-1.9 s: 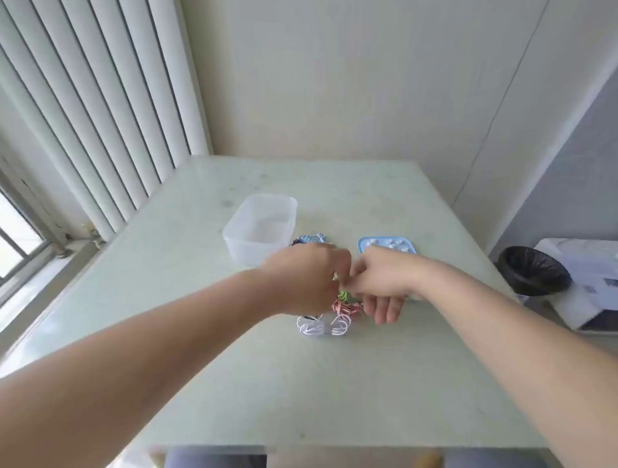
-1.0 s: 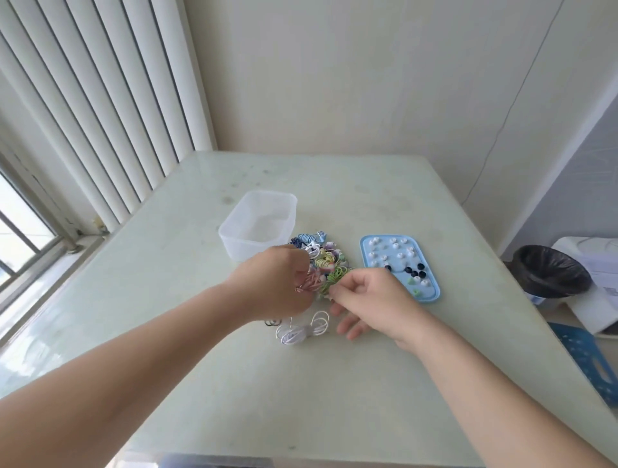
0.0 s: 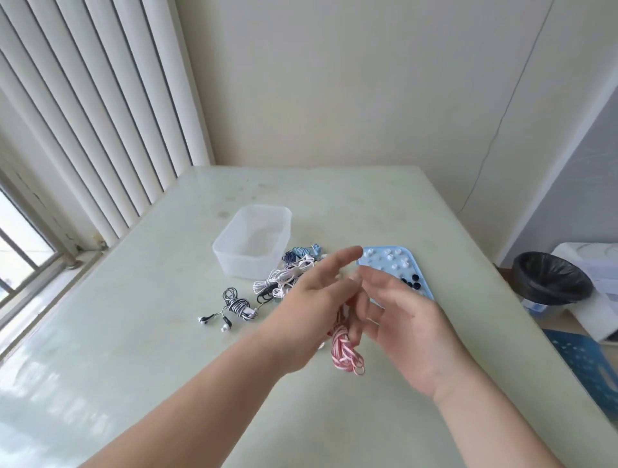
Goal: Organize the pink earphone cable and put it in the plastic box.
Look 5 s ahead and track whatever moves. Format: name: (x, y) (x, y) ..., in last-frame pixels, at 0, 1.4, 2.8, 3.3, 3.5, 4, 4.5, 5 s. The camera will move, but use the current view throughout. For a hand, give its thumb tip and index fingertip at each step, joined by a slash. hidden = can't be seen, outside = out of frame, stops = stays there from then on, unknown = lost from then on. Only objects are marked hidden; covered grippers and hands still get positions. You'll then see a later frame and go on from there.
pink and white earphones: (345, 347) (348, 343) (365, 367) (350, 367) stops
white silicone ear tip: hidden hidden hidden (419, 295) (400, 302) (392, 290) (383, 299) (381, 300)
left hand: (358, 279)/(369, 259) (359, 309)/(367, 308) (370, 305)/(373, 308) (375, 304)/(376, 309) (368, 301)/(368, 304) (364, 297)/(367, 297) (374, 306)/(375, 306) (373, 307)/(373, 307)
right hand: (369, 294)/(346, 275) (417, 281)/(408, 275) (411, 300)/(410, 309) (428, 303)/(421, 296) (401, 306)/(402, 306) (396, 296)/(395, 293) (386, 308)/(386, 298) (386, 308)/(384, 300)

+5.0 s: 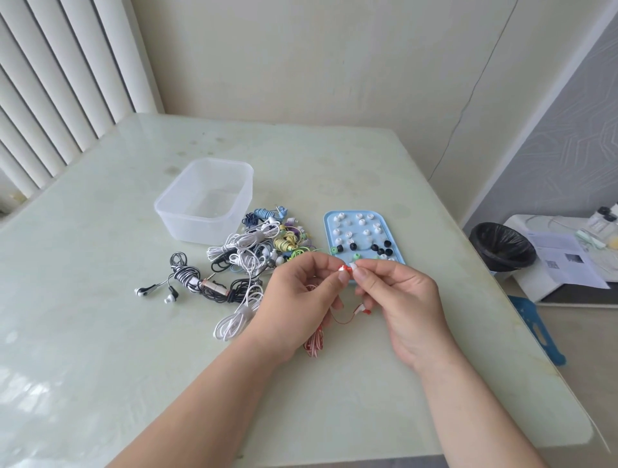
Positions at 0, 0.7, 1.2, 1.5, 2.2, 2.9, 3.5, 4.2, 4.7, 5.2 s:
left hand: (344, 274)/(343, 275) (343, 276)/(339, 281) (346, 279)/(342, 280) (345, 280)/(343, 279) (346, 281)/(342, 280) (349, 285)/(353, 264) (340, 262)/(337, 277) (339, 274)/(348, 275) (334, 265)/(340, 268) (335, 269)/(338, 260)
right hand: (357, 276)/(356, 266) (351, 285)/(351, 274) (357, 279)/(358, 272) (354, 282)/(358, 277) (356, 281)/(356, 280) (356, 278)/(354, 272) (360, 316)/(363, 312) (354, 282)/(349, 269) (359, 260)/(358, 268) (357, 269)/(358, 258)

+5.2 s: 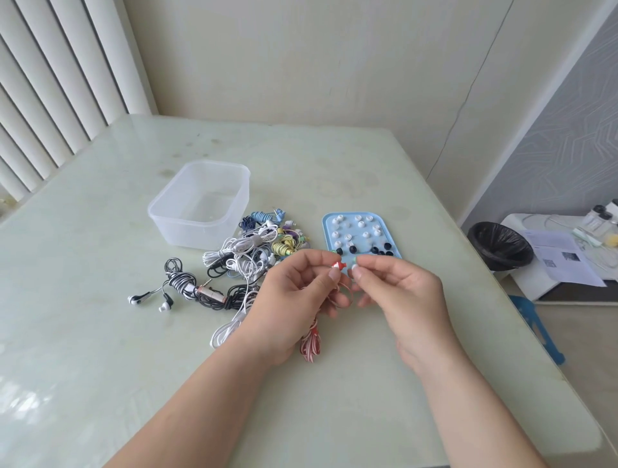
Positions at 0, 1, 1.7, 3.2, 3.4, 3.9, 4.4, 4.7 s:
left hand: (334, 274)/(337, 264) (343, 282)/(347, 278) (341, 281)/(344, 277) (345, 284)/(345, 281) (343, 282)/(344, 280) (343, 283)/(343, 281) (345, 283)/(347, 281) (342, 286)/(344, 273)
right hand: (357, 274)/(358, 262) (358, 284)/(360, 273) (355, 281)/(355, 273) (356, 282)/(355, 280) (355, 285)/(354, 281) (354, 283)/(354, 280) (356, 282)/(355, 270) (353, 284)/(350, 278)

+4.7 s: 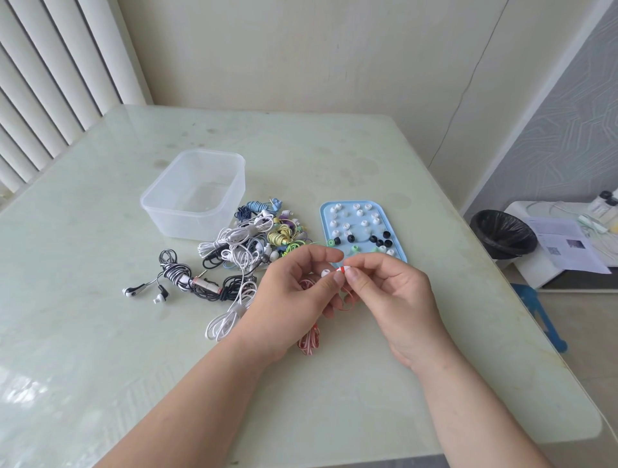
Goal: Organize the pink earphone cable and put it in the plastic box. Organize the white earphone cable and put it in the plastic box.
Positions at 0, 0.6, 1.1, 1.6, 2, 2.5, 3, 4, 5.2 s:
pink and white earphones: (310, 338) (306, 330) (311, 255) (225, 171) (217, 204) (204, 207) (190, 210) stops
white earphones: (229, 317) (229, 317) (229, 317) (229, 317) (229, 317) (229, 317) (229, 248) (263, 307) (305, 346)
left hand: (339, 275)/(341, 263) (330, 254)/(337, 257) (293, 207)/(301, 203) (222, 163)/(214, 155) (197, 191)/(199, 201) (240, 239)/(222, 250) (236, 262)/(256, 241) (262, 291)/(313, 260) (356, 270)/(342, 280)
right hand: (350, 273)/(346, 268) (333, 281)/(338, 266) (310, 290)/(312, 279) (240, 165)/(247, 161) (241, 185)/(238, 177) (245, 222)/(242, 229) (301, 265)/(293, 269) (353, 275)/(343, 259) (361, 288)/(346, 261)

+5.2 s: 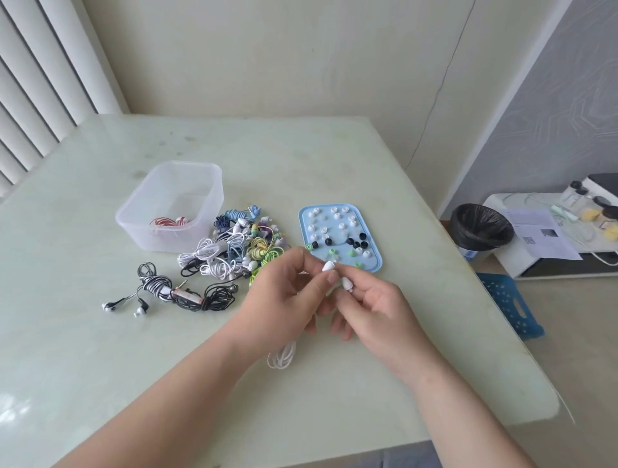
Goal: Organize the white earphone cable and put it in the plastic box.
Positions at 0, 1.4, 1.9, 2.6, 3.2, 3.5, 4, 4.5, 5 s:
white earphones: (284, 349) (293, 344) (290, 339) stops
left hand: (331, 274)/(318, 284) (328, 276)/(326, 271) (313, 267)/(316, 266) (309, 262)/(311, 260) (318, 268)/(317, 267) (320, 270)/(318, 270) (316, 267)/(317, 269) (314, 267)/(315, 268) (319, 272)/(318, 272)
right hand: (337, 290)/(321, 265) (337, 290)/(332, 285) (323, 281)/(322, 283) (334, 250)/(338, 256) (336, 273)/(336, 264) (333, 275)/(335, 267) (331, 281)/(329, 268) (331, 280)/(325, 264) (334, 275)/(330, 267)

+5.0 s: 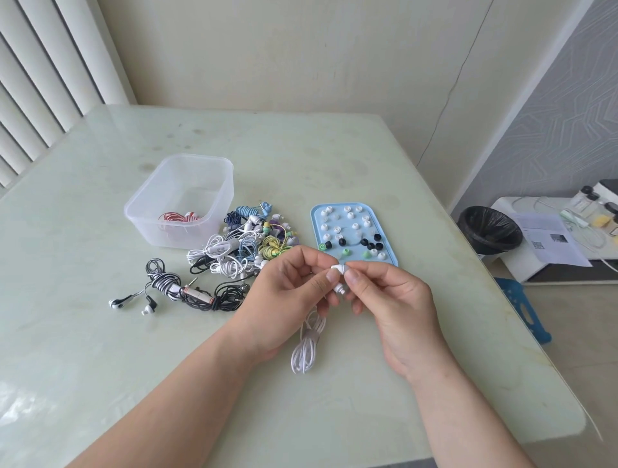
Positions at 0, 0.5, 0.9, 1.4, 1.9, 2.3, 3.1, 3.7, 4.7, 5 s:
white earphones: (308, 343) (305, 339) (300, 336) (305, 338) (304, 338) (303, 339) (300, 336) (305, 301) (221, 165) (197, 188)
white silicone ear tip: (344, 269) (325, 246) (307, 241) (321, 249) (325, 254) (324, 256) (310, 241) (292, 240) hidden hidden
white silicone ear tip: hidden hidden hidden (338, 265) (338, 270) (336, 270) (324, 252) (305, 245) hidden hidden
left hand: (335, 274)/(334, 273) (319, 261)/(323, 245) (312, 258)/(311, 236) (322, 269)/(319, 242) (326, 275)/(324, 251) (326, 275)/(321, 255) (314, 264)/(313, 236) (295, 250)/(298, 232) (204, 161)/(208, 156) (176, 175)/(191, 177)
right hand: (352, 277)/(346, 269) (354, 257)/(352, 246) (343, 254)/(336, 259) (344, 273)/(346, 261) (342, 278)/(344, 268) (339, 282)/(340, 269) (313, 303)/(320, 269) (302, 304)/(319, 308) (234, 177)/(233, 160) (245, 193)/(230, 184)

